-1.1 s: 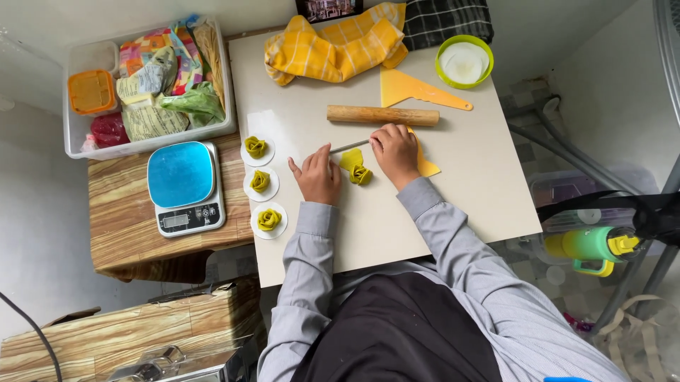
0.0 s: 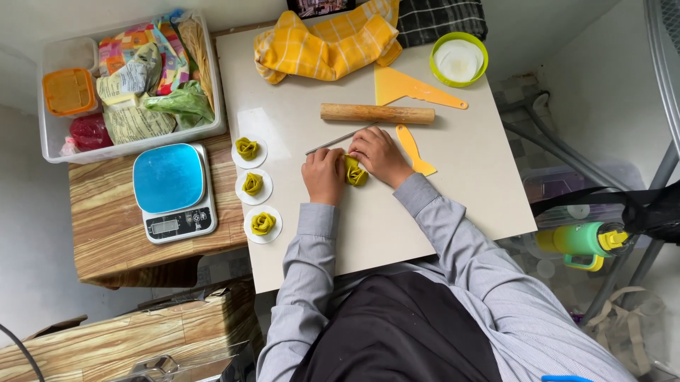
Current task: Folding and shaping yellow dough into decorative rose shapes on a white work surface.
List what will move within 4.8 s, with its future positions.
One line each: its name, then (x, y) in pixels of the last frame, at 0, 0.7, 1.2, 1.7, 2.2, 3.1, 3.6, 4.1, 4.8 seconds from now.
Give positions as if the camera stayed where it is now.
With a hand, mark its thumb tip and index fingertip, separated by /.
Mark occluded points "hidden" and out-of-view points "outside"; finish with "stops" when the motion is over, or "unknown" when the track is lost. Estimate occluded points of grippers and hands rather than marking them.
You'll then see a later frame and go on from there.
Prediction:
left hand: (341, 157)/(340, 153) (344, 165)/(346, 163) (345, 166)/(348, 155) (341, 168)/(346, 157) (343, 169)/(346, 158) (349, 161)/(346, 167) (344, 172)/(345, 171) (344, 178)/(345, 177) (339, 182)/(343, 175)
right hand: (349, 153)/(352, 151) (354, 157)/(352, 158) (361, 160)/(358, 157) (366, 170)/(359, 164) (371, 180)/(360, 160) (368, 173)/(369, 174) (369, 173)/(371, 175) (368, 173)/(372, 175) (372, 174)/(364, 169)

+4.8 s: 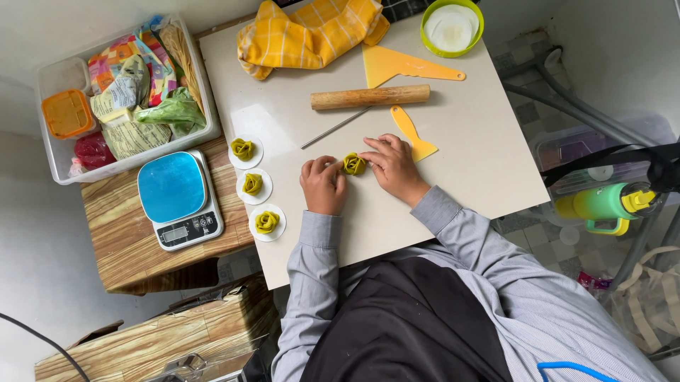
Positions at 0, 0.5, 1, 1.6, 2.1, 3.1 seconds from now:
left hand: (337, 173)/(341, 165) (340, 167)/(341, 162) (341, 168)/(341, 163) (340, 166)/(339, 158) (348, 170)/(349, 153) (338, 171)/(343, 162)
right hand: (370, 161)/(361, 157) (370, 161)/(362, 154) (367, 162)/(361, 155) (369, 157)/(363, 149) (361, 170)/(352, 153) (397, 145)/(399, 126)

